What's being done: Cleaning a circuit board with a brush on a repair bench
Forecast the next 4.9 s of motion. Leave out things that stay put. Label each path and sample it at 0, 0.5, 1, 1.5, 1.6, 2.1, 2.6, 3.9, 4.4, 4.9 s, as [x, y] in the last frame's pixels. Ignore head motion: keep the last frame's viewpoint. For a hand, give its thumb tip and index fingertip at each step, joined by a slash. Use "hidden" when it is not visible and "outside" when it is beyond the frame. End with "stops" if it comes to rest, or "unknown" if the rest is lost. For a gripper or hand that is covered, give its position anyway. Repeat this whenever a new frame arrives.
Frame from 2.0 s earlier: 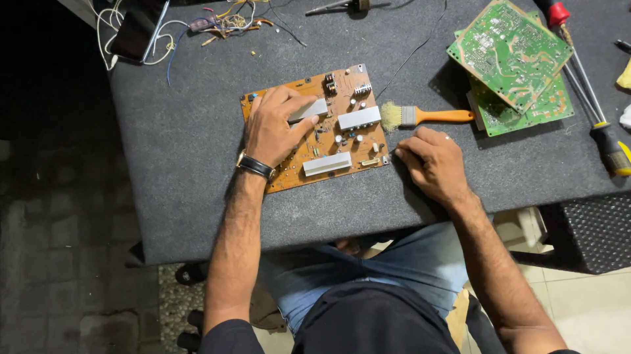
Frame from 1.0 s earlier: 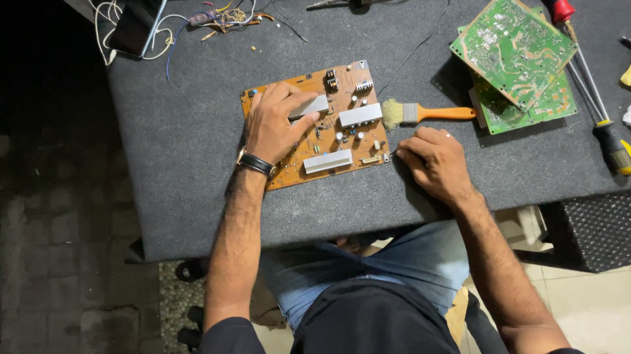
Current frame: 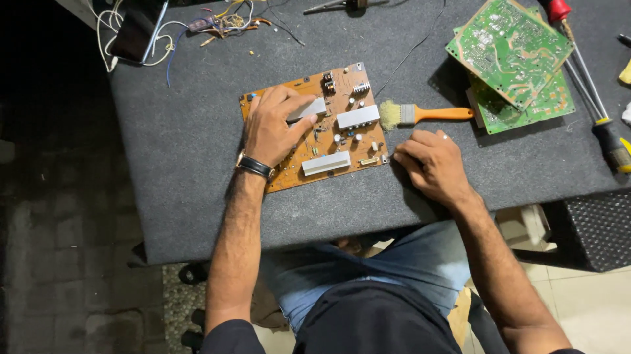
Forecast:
orange-handled paintbrush: [425, 114] [425, 114] [425, 114] [425, 114] [425, 114] [425, 114] [425, 114] [425, 114] [430, 124] [399, 182]
small metal scraper blade: hidden hidden hidden hidden hidden [394, 158] hidden [423, 165] stops
right hand: [396, 154]/[399, 155] [397, 155]/[400, 157] [397, 154]/[399, 154] [397, 153]/[398, 153] [397, 154]/[399, 154] [397, 156]/[400, 156] [398, 153]/[400, 155] [429, 154]/[438, 146] [436, 134]/[444, 128] [417, 184]/[406, 181]

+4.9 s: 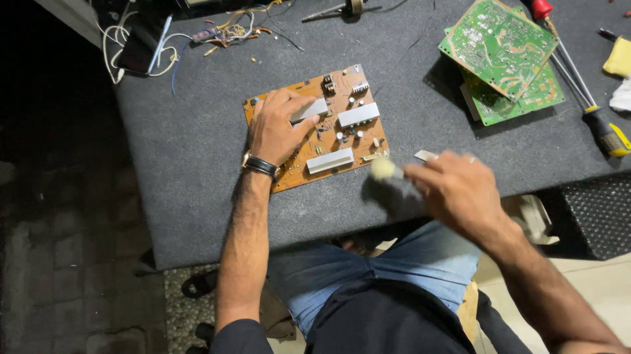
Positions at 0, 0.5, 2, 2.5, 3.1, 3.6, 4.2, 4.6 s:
orange-handled paintbrush: [402, 174] [404, 164] [429, 99] stops
small metal scraper blade: [427, 156] [427, 156] [427, 156] [429, 166] [414, 150] hidden hidden hidden
left hand: [319, 117]/[316, 101] [317, 118]/[316, 101] [318, 120]/[316, 101] [319, 120]/[315, 102] [343, 137]/[336, 118] [358, 164]/[345, 146] stops
right hand: [420, 176]/[409, 174] [417, 171]/[408, 170] [433, 150]/[433, 134] [431, 173]/[441, 160] [414, 153]/[409, 143] [401, 144]/[405, 142] stops

